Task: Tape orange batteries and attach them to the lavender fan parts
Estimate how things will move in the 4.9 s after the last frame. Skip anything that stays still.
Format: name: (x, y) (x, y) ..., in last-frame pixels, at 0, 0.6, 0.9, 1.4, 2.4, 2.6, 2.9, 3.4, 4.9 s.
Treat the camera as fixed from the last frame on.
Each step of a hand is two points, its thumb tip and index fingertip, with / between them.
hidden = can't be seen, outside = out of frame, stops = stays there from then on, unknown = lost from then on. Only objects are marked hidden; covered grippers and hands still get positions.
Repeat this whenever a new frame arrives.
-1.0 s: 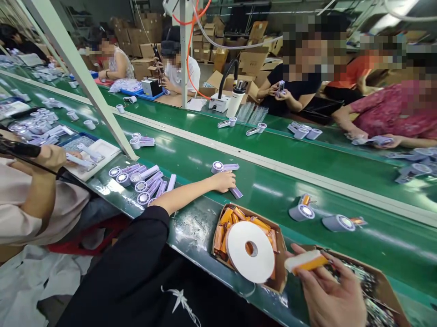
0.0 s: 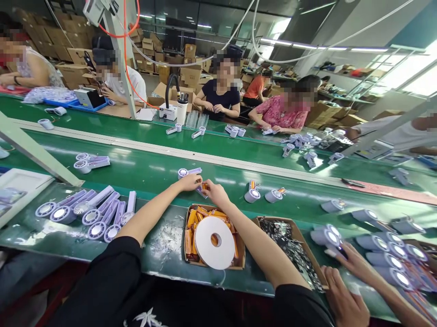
white tape roll: (215, 241) (215, 241) (215, 241) (215, 241) (215, 241) (214, 240) (211, 222) (181, 195) (205, 226)
orange battery: (204, 186) (208, 191) (211, 192) (214, 193) (224, 185) (257, 193) stops
lavender fan part: (201, 191) (203, 191) (206, 194) (210, 194) (217, 183) (236, 188) stops
left hand: (198, 184)/(201, 184) (202, 193)/(203, 190) (205, 193)/(207, 192) (206, 195)/(207, 194) (221, 201)/(225, 189) (205, 258)/(218, 243) (201, 236)/(213, 224) (182, 218)/(181, 201) (192, 238)/(209, 232)
right hand: (203, 191)/(201, 185) (208, 195)/(206, 189) (209, 196)/(208, 191) (214, 196)/(211, 190) (233, 204)/(229, 199) (252, 243)/(245, 240) (229, 259)/(227, 270) (229, 249)/(229, 244) (236, 246)/(234, 235)

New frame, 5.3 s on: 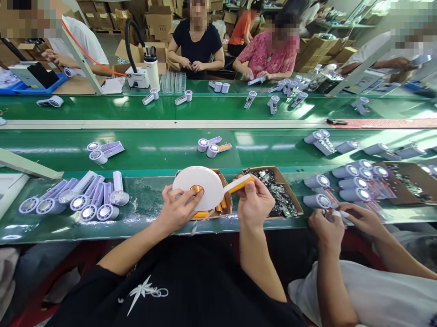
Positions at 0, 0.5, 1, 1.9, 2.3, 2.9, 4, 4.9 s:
white tape roll: (197, 190) (203, 195) (203, 195) (203, 195) (203, 195) (195, 197) (174, 184) (189, 182)
lavender fan part: (208, 143) (208, 143) (217, 135) (194, 159) (195, 153) (200, 149) stops
orange battery: (240, 184) (309, 166) (305, 179) (198, 156) (201, 154) (210, 144) stops
orange battery: hidden hidden hidden hidden hidden hidden (214, 180) (228, 180)
left hand: (197, 206)/(203, 192) (204, 216)/(211, 199) (208, 150)/(210, 142) (197, 153)/(193, 152) (196, 149)/(195, 149) (190, 218)/(198, 203) (171, 204)/(175, 186) (187, 202)/(193, 187)
right hand: (244, 181)/(243, 176) (300, 173)/(305, 171) (265, 191)/(266, 182) (197, 160)/(197, 155) (196, 159)/(196, 156) (239, 182)/(233, 182) (205, 177)/(208, 176) (220, 182)/(223, 175)

